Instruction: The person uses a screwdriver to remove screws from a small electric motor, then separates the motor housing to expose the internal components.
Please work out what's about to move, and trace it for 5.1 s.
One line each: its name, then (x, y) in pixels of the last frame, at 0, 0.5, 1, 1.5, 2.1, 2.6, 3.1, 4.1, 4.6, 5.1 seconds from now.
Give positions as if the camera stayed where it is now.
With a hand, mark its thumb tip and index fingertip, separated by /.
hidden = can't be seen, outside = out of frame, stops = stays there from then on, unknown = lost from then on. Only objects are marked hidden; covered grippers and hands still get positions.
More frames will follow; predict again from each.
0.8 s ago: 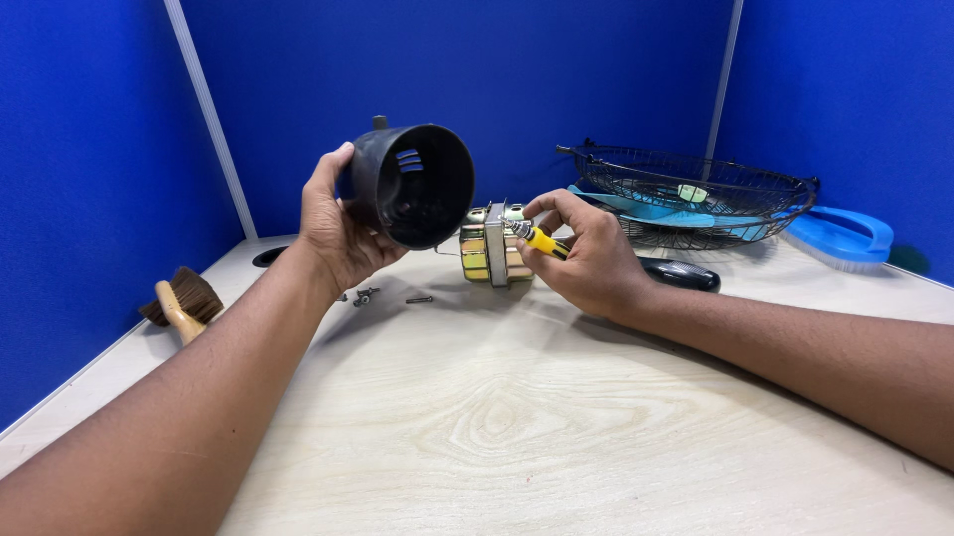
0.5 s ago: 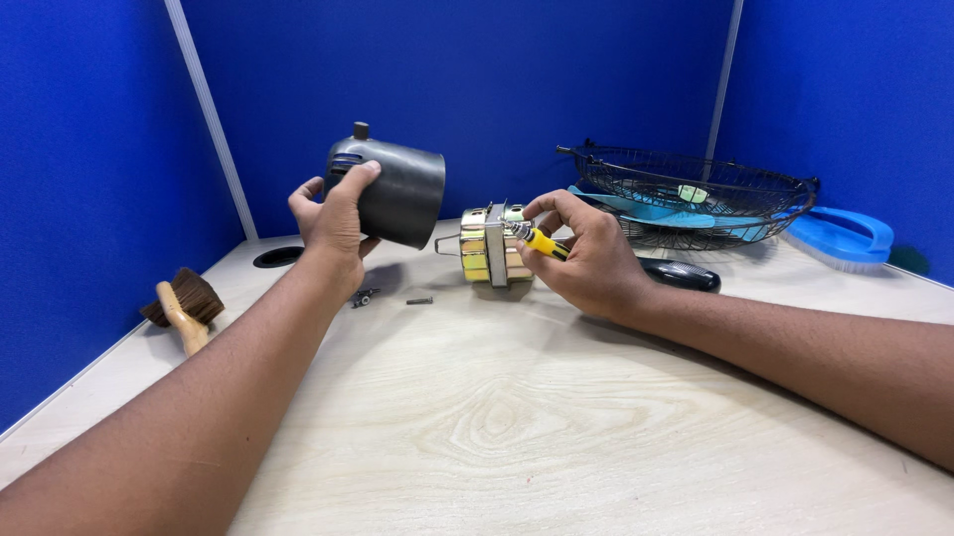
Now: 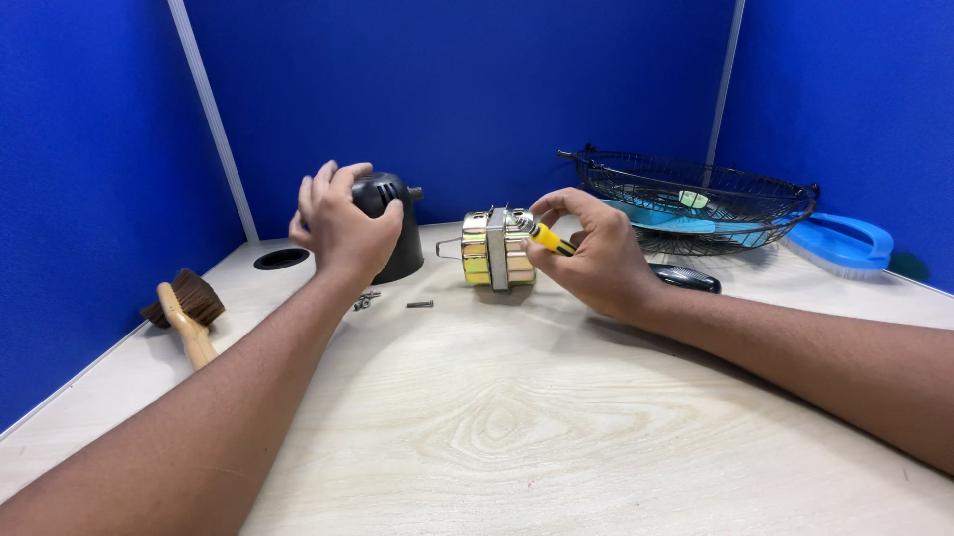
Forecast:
black plastic motor cover: (379, 226) (349, 216) stops
yellow-handled screwdriver: (549, 238) (542, 231) (542, 221) (564, 212) (568, 198) (588, 200) (580, 233) (527, 281) (509, 268) hidden
brass-colored front motor housing cup: (519, 256) (519, 248) (535, 257) (557, 252) (552, 253) (566, 256) (548, 283) (518, 306) (477, 332) (477, 332)
brass-colored rear motor housing with bracket: (475, 249) (475, 244) (486, 255) (458, 252) (446, 243) (429, 235) (436, 235) (420, 244) (422, 242) (462, 237)
motor core with copper windings and shaft: (498, 249) (497, 248) (511, 259) (489, 255) (480, 247) (462, 245) (468, 249) (458, 244) (462, 242) (493, 244)
left hand: (394, 206)/(367, 167) (503, 281)/(473, 220) (506, 290)/(496, 220) (477, 284)/(467, 222) (459, 273)/(452, 205) (430, 257)/(433, 202) (428, 262)/(434, 212) (420, 230)/(432, 235) (425, 223)/(433, 236) (474, 258)/(451, 224)
right hand: (528, 242)/(533, 216) (519, 275)/(532, 214) (533, 289)/(532, 245) (554, 282)/(549, 228) (550, 270)/(575, 248) (596, 274)/(566, 231) (580, 278)/(568, 234) (545, 289)/(532, 280) (542, 275)/(538, 268) (506, 291)/(511, 219)

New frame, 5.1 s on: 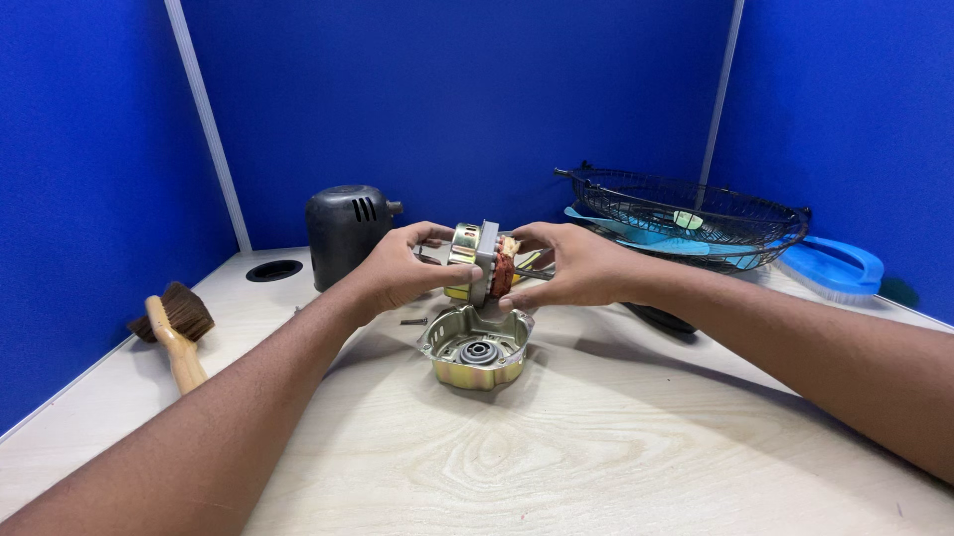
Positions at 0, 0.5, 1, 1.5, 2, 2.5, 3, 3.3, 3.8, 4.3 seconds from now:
brass-colored front motor housing cup: (477, 350) (477, 350) (477, 350) (477, 350) (477, 350) (477, 350) (489, 371) (489, 363) (411, 269) (421, 286)
brass-colored rear motor housing with bracket: (464, 256) (474, 254) (462, 246) (428, 254) (474, 284) (493, 325) (497, 321) (504, 315) (412, 223) (420, 250)
motor core with copper windings and shaft: (495, 264) (507, 263) (502, 266) (503, 267) (518, 260) (529, 254) (521, 254) (520, 253) (508, 262) (509, 263)
left hand: (476, 277)/(452, 241) (478, 301)/(476, 220) (471, 292)/(460, 215) (440, 275)/(435, 236) (459, 332)/(482, 258) (476, 373)/(520, 272) (483, 388)/(513, 282) (501, 379)/(512, 299) (434, 254)/(388, 217) (436, 278)/(397, 250)
right hand: (507, 311)/(513, 238) (498, 310)/(500, 272) (500, 309)/(500, 273) (501, 308)/(500, 260) (500, 301)/(517, 258) (509, 294)/(525, 257) (511, 297)/(523, 253) (509, 295)/(523, 249) (503, 301)/(522, 261) (504, 302)/(526, 262)

